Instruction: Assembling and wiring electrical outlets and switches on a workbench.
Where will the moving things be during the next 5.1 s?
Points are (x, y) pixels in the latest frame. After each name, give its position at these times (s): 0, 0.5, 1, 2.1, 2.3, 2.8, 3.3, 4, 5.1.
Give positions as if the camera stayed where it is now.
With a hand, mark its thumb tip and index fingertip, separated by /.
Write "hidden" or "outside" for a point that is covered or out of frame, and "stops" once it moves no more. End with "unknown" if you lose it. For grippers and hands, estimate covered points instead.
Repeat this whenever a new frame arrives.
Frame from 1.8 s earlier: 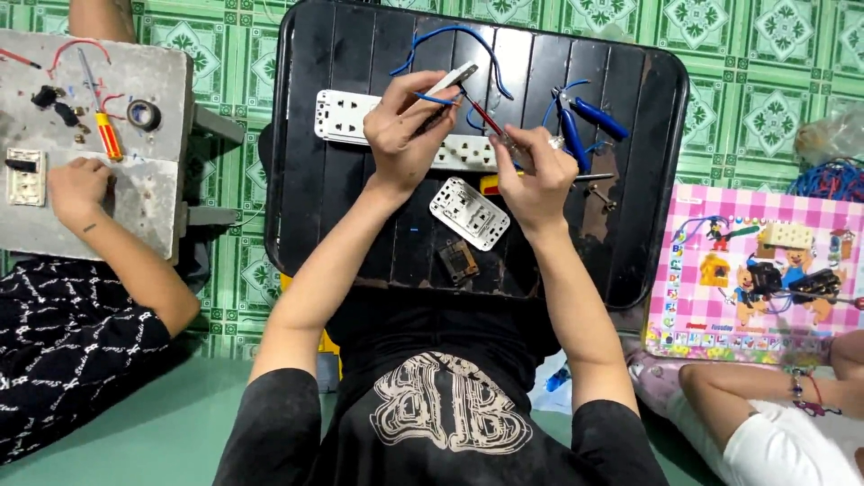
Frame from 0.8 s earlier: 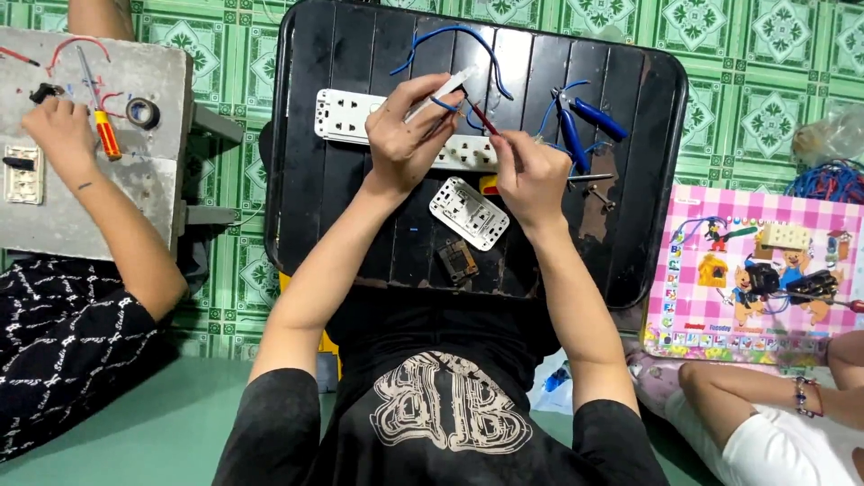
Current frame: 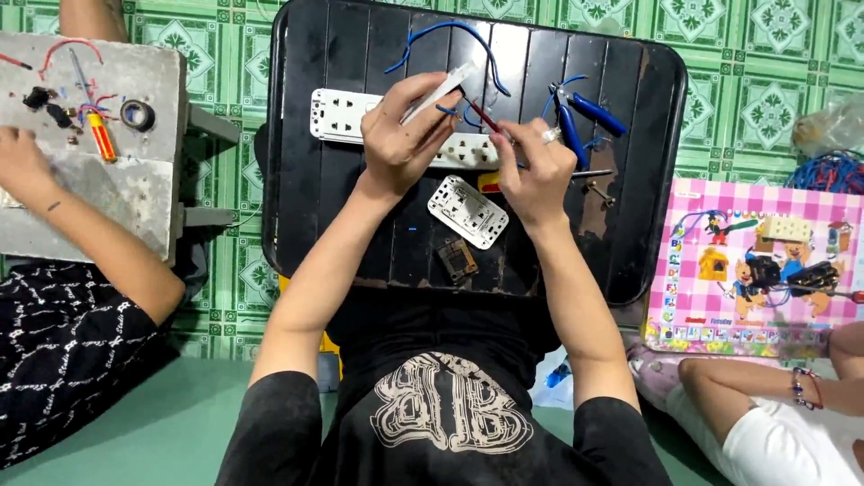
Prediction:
red tester screwdriver: (495, 128) (494, 131) (490, 137) stops
short blue wire: (447, 109) (442, 107) (430, 113) (426, 137) (436, 132) (439, 125) (438, 122) (438, 117) (429, 107)
left hand: (452, 111)/(457, 92) (452, 108)/(454, 93) (450, 119)/(447, 104) (447, 144)/(446, 120) (455, 134)/(449, 115) (455, 130)/(446, 118) (457, 129)/(451, 109) (454, 121)/(450, 102) (448, 114)/(444, 105)
right hand: (496, 131)/(499, 125) (489, 135)/(501, 128) (484, 144)/(487, 137) (486, 153)/(469, 159) (472, 156)/(489, 143) (475, 149)/(492, 145) (480, 145)/(487, 145) (472, 146)/(489, 140) (491, 138)/(480, 156)

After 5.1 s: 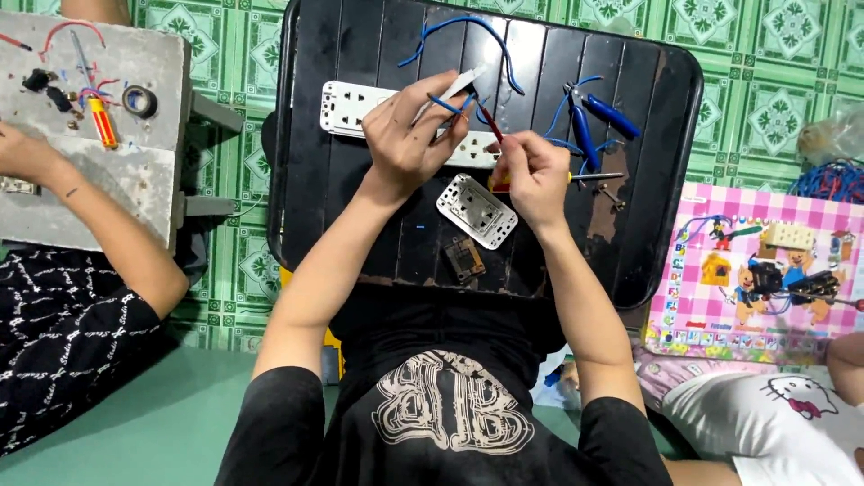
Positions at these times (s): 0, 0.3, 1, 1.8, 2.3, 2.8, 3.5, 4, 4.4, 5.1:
white outlet plate with exposed switch modules: (454, 90) (456, 89) (461, 87) (467, 115) (460, 104) (452, 103) (461, 93) (453, 87) (461, 83) (465, 88)
red tester screwdriver: (501, 138) (501, 135) (495, 140) (497, 160) (492, 155) (540, 114) (541, 117) (535, 110) stops
short blue wire: (445, 105) (449, 111) (434, 120) (421, 186) (414, 149) (407, 33) (424, 35) (530, 121) (561, 107) hidden
left hand: (466, 113)/(461, 103) (466, 118)/(465, 101) (460, 123)/(455, 97) (448, 148)/(458, 150) (446, 136)/(447, 119) (440, 66)/(437, 73) (471, 99)/(466, 101) (501, 128)/(498, 120) (476, 110)/(502, 100) (476, 105)/(467, 62)
right hand: (506, 138)/(492, 156) (501, 141)/(501, 146) (500, 143)/(483, 158) (490, 164)/(481, 163) (487, 162)/(476, 162) (530, 116)/(528, 121) (533, 117)/(539, 117) (505, 127)/(511, 120) (556, 113)/(550, 119) (550, 110)/(556, 112)

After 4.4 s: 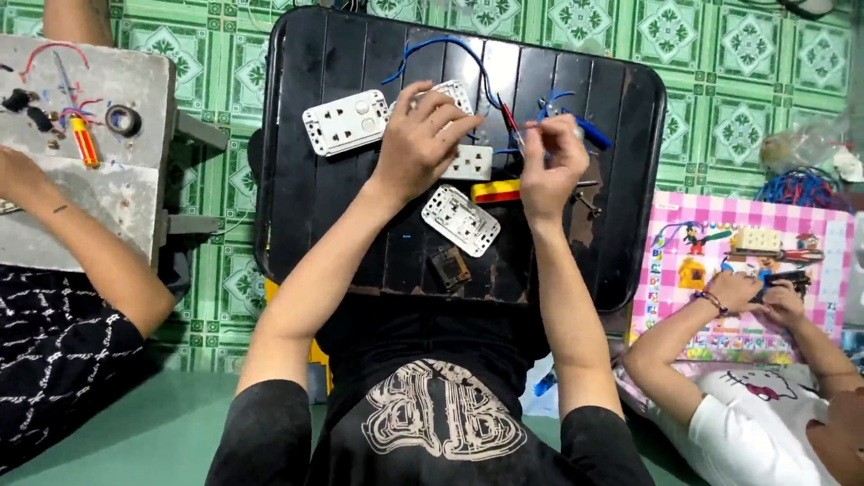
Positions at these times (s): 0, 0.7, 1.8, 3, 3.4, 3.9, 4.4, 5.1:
white outlet plate with exposed switch modules: (443, 100) (447, 104) (489, 156) (449, 113) (450, 116) (456, 123) (453, 121) (449, 121)
red tester screwdriver: (513, 128) (513, 128) (513, 128) (513, 131) (533, 124) (517, 137) (500, 139) (479, 140)
left hand: (457, 125)/(482, 115) (457, 120)/(448, 80) (494, 174)/(497, 125) (454, 123)/(447, 89) (455, 127)/(453, 103) (449, 135)/(463, 111) (446, 139)/(471, 109) (451, 141)/(452, 122)
right hand: (532, 127)/(527, 133) (527, 124)/(532, 126) (491, 175)/(514, 125) (510, 148)/(533, 147) (548, 117)/(548, 114) (529, 141)/(528, 133) (502, 143)/(497, 138) (479, 125)/(473, 122)

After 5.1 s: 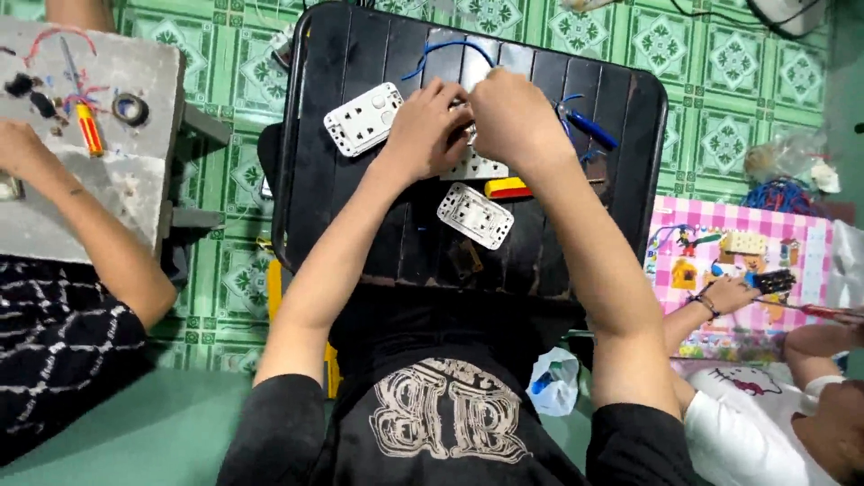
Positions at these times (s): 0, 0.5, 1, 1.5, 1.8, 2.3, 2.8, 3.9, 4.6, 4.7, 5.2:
red tester screwdriver: (496, 137) (482, 138) (486, 142) (485, 141) (484, 140) (483, 139) (489, 136) (515, 152) (531, 135) (528, 134) (515, 129)
left hand: (465, 139)/(466, 120) (463, 131)/(483, 105) (465, 130)/(483, 104) (463, 137)/(468, 120) (465, 134)/(469, 115) (465, 129)/(480, 104) (465, 131)/(481, 106) (458, 127)/(480, 106) (459, 121)/(476, 96) (461, 121)/(476, 81) (461, 123)/(471, 92)
right hand: (495, 123)/(488, 121) (505, 175)/(488, 153) (507, 182)/(488, 148) (501, 116)/(509, 116) (509, 126)/(489, 128) (502, 170)/(485, 142) (508, 155)/(489, 139) (520, 162)/(526, 147) (529, 137)/(535, 138) (526, 136)/(527, 137) (515, 132)/(517, 132)

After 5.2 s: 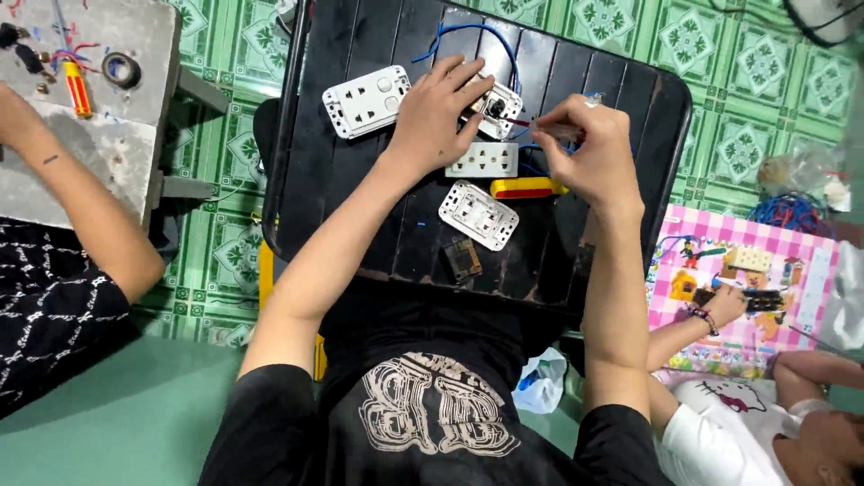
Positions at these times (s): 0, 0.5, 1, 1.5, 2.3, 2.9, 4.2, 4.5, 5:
red tester screwdriver: (537, 127) (538, 123) (540, 119) (525, 115) (522, 112) (542, 128) (536, 113) (530, 113) (515, 108)
left hand: (479, 113)/(493, 81) (476, 111)/(495, 82) (477, 109)/(494, 80) (478, 111)/(495, 82) (478, 103)/(495, 78) (473, 105)/(492, 80) (466, 122)/(500, 87) (462, 125)/(497, 74) (469, 135)/(499, 72)
right hand: (536, 130)/(538, 130) (536, 98)/(524, 101) (546, 122)/(543, 121) (537, 115)/(534, 120) (530, 111)/(527, 113) (545, 133)/(541, 128) (537, 106)/(552, 89) (529, 106)/(543, 89) (505, 108)/(512, 97)

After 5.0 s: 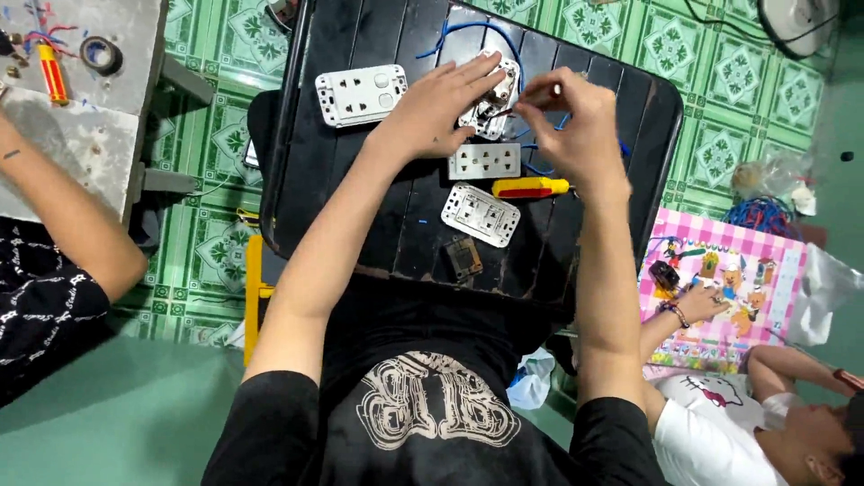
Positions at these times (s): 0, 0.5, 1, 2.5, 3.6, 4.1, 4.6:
white outlet plate with exposed switch modules: (491, 97) (491, 98) (488, 96) (486, 101) (484, 132) stops
red tester screwdriver: (527, 107) (509, 108) (525, 119) (519, 139) (522, 150) stops
left hand: (473, 132)/(506, 70) (462, 133)/(506, 56) (460, 134)/(506, 62) (477, 123)/(490, 109) (485, 97)/(492, 96) (495, 98)/(497, 97) (497, 107)/(500, 106)
right hand: (516, 106)/(524, 95) (530, 108)/(514, 88) (519, 125)/(517, 116) (522, 146)/(513, 134) (525, 158)/(515, 145) stops

